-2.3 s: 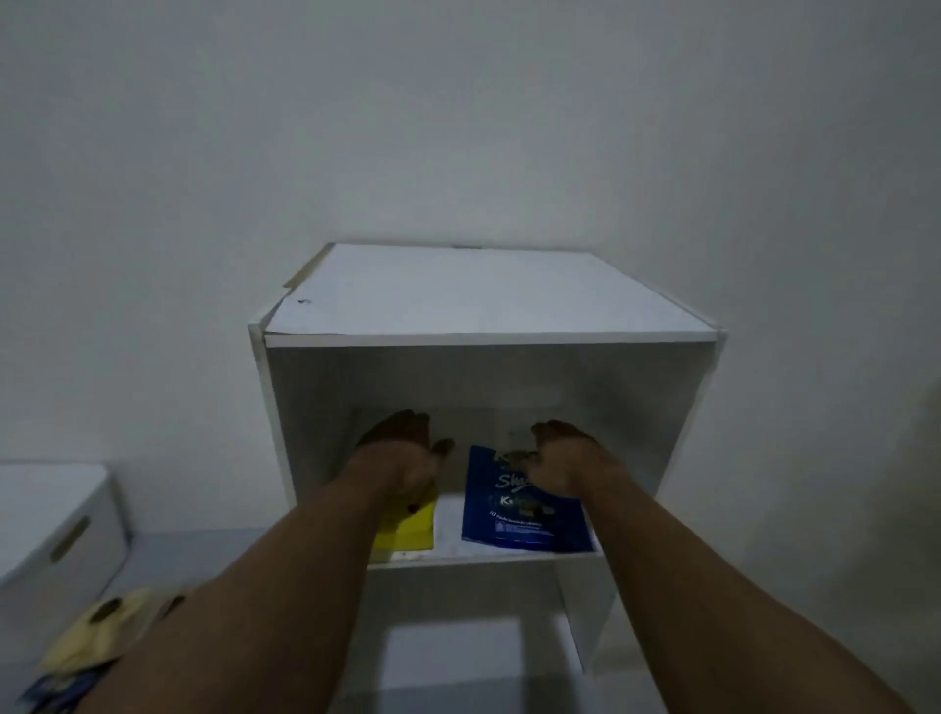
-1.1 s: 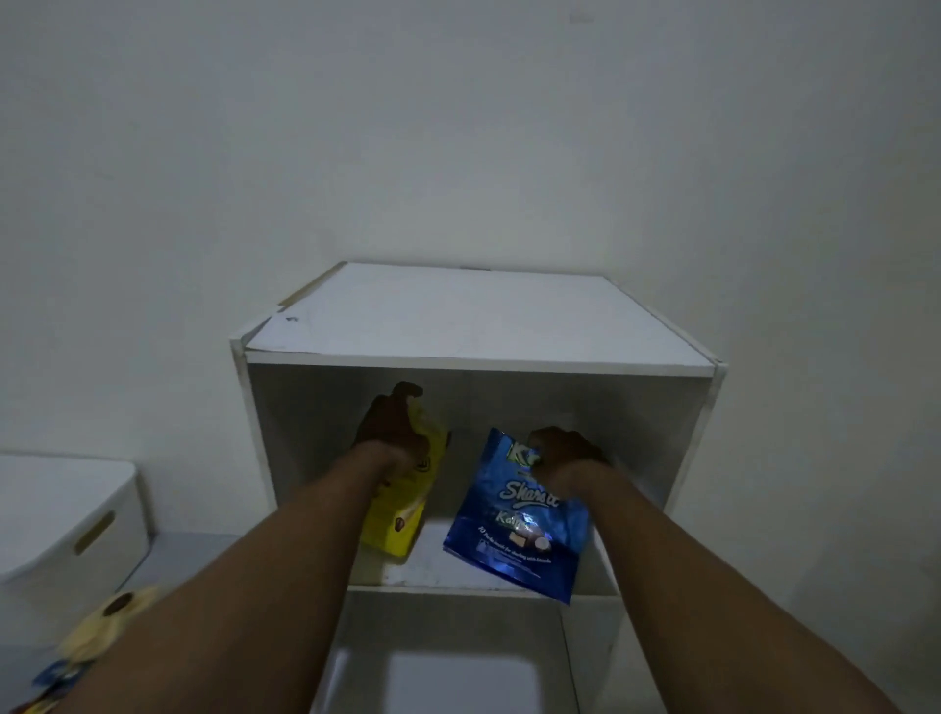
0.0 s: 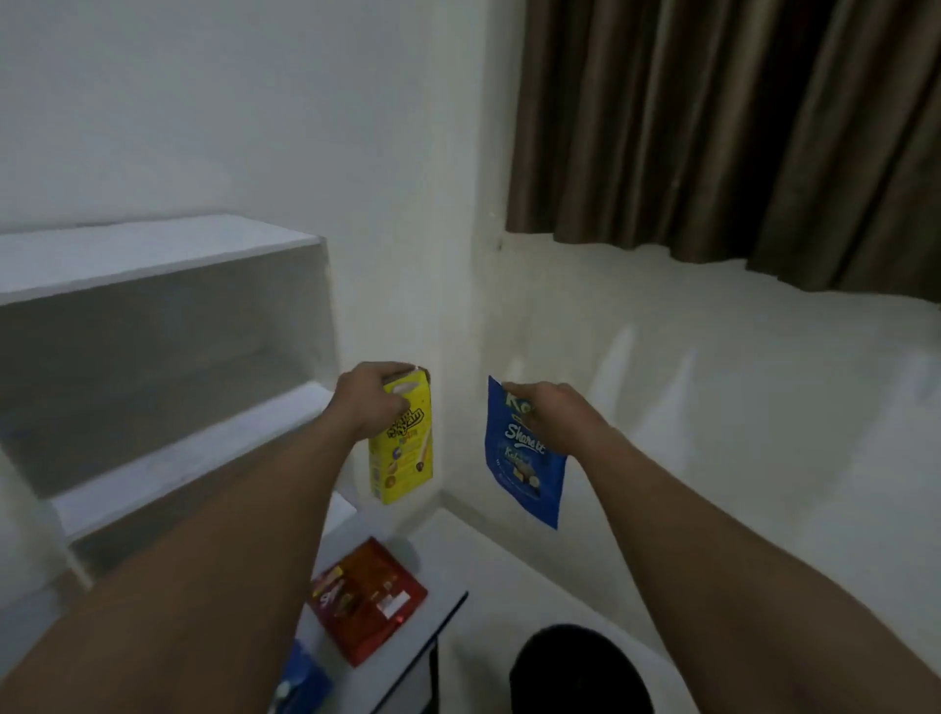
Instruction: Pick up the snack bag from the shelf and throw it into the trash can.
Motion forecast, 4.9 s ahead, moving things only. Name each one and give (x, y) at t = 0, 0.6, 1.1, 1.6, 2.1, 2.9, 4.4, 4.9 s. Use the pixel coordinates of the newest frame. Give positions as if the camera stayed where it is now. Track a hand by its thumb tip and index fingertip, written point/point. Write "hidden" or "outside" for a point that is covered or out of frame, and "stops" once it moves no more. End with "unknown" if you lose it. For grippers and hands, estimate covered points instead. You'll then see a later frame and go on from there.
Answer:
yellow snack package: (401, 437) (557, 551) (566, 655) outside stops
blue Kalpa snack pouch: (523, 453) (624, 591) (610, 682) outside stops
blue Kalpa snack pouch: (300, 683) (300, 683) (300, 683) (300, 683) (300, 683) (300, 683) (252, 691) (262, 627)
red Share It snack pouch: (365, 598) (365, 598) (365, 598) (365, 598) (365, 598) (365, 598) (367, 622) (362, 601)
left hand: (402, 407)/(411, 368) (554, 528)/(558, 499) (568, 626)/(567, 596) (574, 630)/(551, 604) (481, 521)/(451, 510) (263, 613)/(215, 622) (246, 691)/(195, 700) (236, 631)/(219, 609)
right hand: (530, 413)/(503, 381) (638, 548)/(626, 510) (632, 635)/(622, 604) (620, 630)/(621, 623) (545, 505)/(558, 486) (338, 556)/(347, 535) (351, 576)/(336, 567) (356, 549)/(330, 550)

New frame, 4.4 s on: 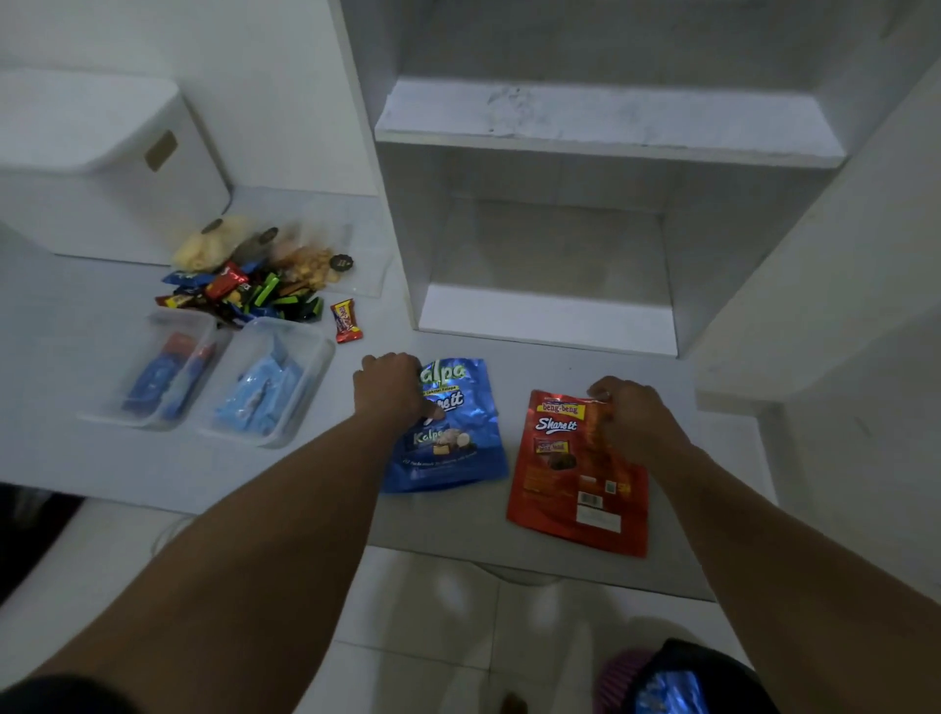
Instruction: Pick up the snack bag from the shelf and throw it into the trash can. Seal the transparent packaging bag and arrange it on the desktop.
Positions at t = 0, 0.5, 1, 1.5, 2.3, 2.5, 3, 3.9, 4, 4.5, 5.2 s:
blue Kalpa snack pouch: (445, 424) (478, 389) (651, 408) outside outside outside outside hidden hidden hidden hidden
red Share It snack pouch: (579, 473) (590, 457) (824, 562) outside outside outside outside hidden hidden hidden hidden
left hand: (445, 417)/(416, 381) (463, 364)/(466, 329) (664, 342)/(711, 290) outside outside outside outside (84, 145)/(114, 96) (9, 109)/(39, 53) outside (176, 169)/(184, 142)
right hand: (602, 418)/(595, 392) (632, 403)/(604, 372) outside/(916, 437) outside outside outside outside (350, 196)/(529, 169) (249, 151)/(422, 117) outside/(123, 1) (201, 189)/(243, 187)

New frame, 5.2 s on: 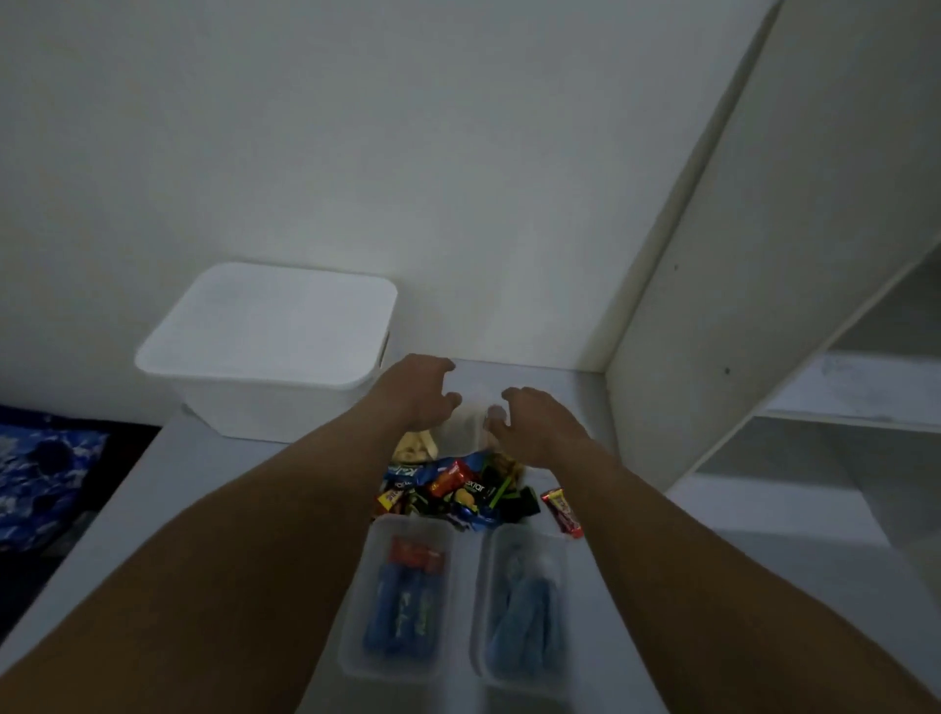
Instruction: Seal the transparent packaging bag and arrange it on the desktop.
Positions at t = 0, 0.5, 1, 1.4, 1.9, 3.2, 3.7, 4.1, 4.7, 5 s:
clear bag of yellow snack sticks: (418, 442) (418, 442) (435, 394) (446, 342) (530, 199) (536, 161) (525, 139) (553, 166) (586, 205) (541, 171)
left hand: (462, 393)/(448, 358) (450, 398)/(463, 370) (464, 342)/(456, 341) (446, 259)/(441, 271) (516, 59)/(502, 72) outside/(501, 33) outside/(494, 5) outside/(546, 6) (598, 43)/(579, 55) (566, 15)/(555, 22)
right hand: (491, 414)/(508, 402) (477, 433)/(485, 410) (468, 407)/(475, 401) (519, 268)/(521, 283) (590, 63)/(591, 80) (599, 33)/(597, 56) (615, 34)/(619, 36) (658, 24)/(638, 53) (640, 61)/(632, 81) (609, 22)/(601, 44)

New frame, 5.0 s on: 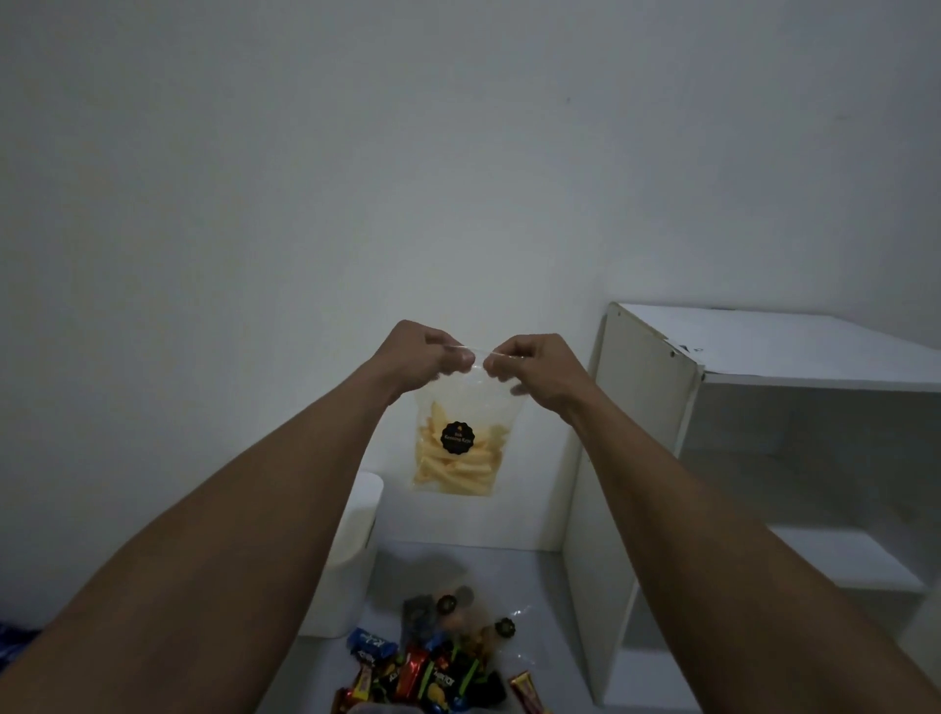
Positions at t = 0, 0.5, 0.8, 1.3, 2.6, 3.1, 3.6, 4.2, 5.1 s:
clear bag of yellow snack sticks: (462, 428) (446, 418) (445, 406) (449, 420) (453, 447) (441, 462) (458, 494) (441, 536) (431, 535)
left hand: (472, 360)/(469, 360) (440, 342)/(442, 349) (431, 331)/(437, 338) (440, 339)/(442, 344) (444, 386)/(453, 388) (440, 402)/(446, 404) (434, 472)/(434, 478) (413, 526)/(418, 524) (430, 584)/(442, 585)
right hand: (491, 363)/(490, 368) (498, 359)/(497, 364) (500, 364)/(500, 367) (484, 358)/(485, 368) (470, 400)/(461, 409) (473, 442)/(464, 441) (482, 467)/(482, 470) (464, 522)/(465, 524) (467, 589)/(494, 564)

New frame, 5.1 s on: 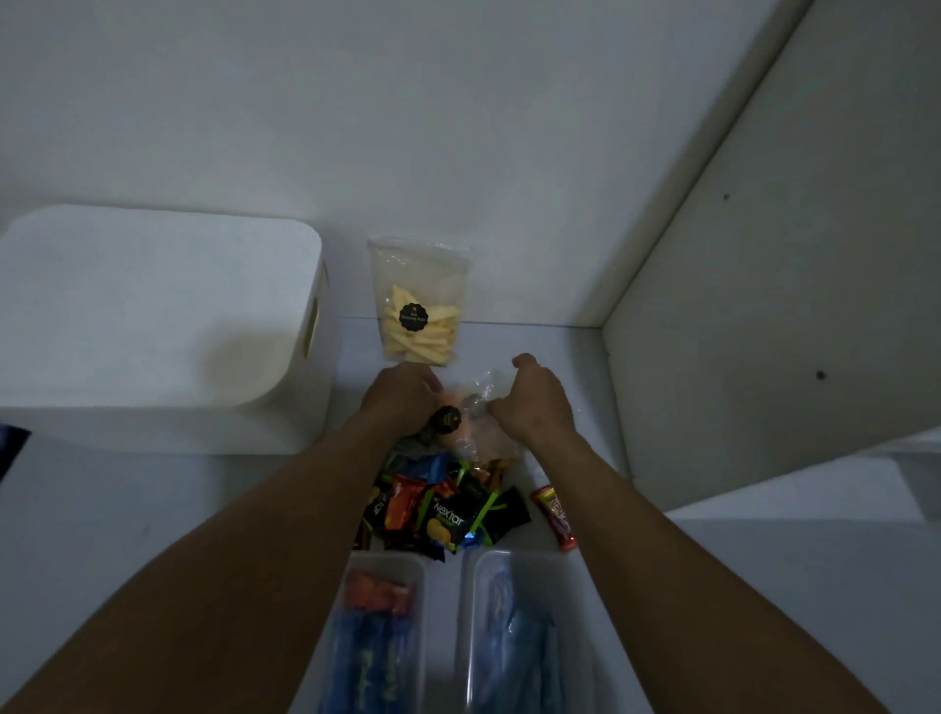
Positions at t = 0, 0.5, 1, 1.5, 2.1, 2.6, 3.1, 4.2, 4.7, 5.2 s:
clear bag of dark snacks: (435, 425) (430, 382) (425, 298) (408, 189) (452, 184) (370, 272) (307, 171) (422, 201) (488, 282) (474, 276)
left hand: (422, 391)/(439, 390) (397, 360)/(407, 364) (384, 152)/(377, 169) unknown
right hand: (478, 402)/(517, 362) (493, 372)/(498, 375) (505, 148)/(506, 137) unknown

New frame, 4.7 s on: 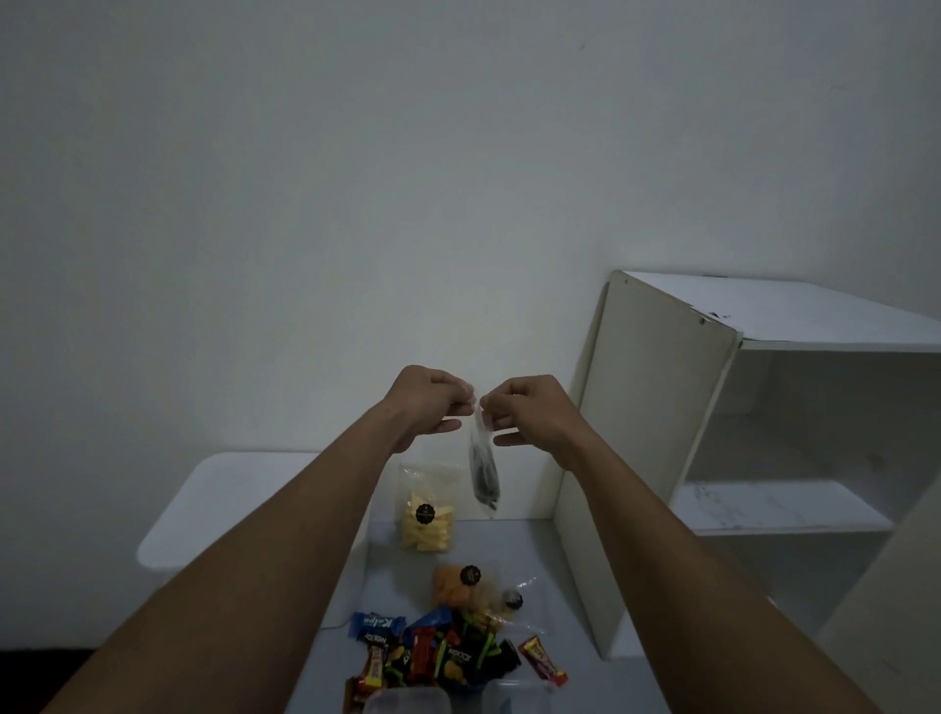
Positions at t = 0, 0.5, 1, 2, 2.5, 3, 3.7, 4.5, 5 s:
clear bag of dark snacks: (484, 459) (475, 465) (492, 471) (496, 503) (494, 511) stops
clear bag of orange snacks: (462, 581) (462, 581) (462, 581) (462, 581) (475, 577) (458, 492) (442, 436) (460, 424) (458, 426)
left hand: (464, 392)/(470, 394) (446, 414)/(426, 406) (480, 470)/(484, 470) (475, 522)/(479, 523) (471, 544)/(479, 548) (454, 466)/(453, 465) (443, 374)/(440, 377) (437, 358)/(433, 367) (455, 357)/(458, 363)
right hand: (489, 401)/(485, 411) (511, 428)/(495, 429) (506, 465)/(510, 458) (520, 517)/(533, 499) (499, 564)/(507, 569) (484, 455)/(485, 464) (466, 376)/(466, 383) (500, 369)/(497, 375) (487, 363)/(486, 369)

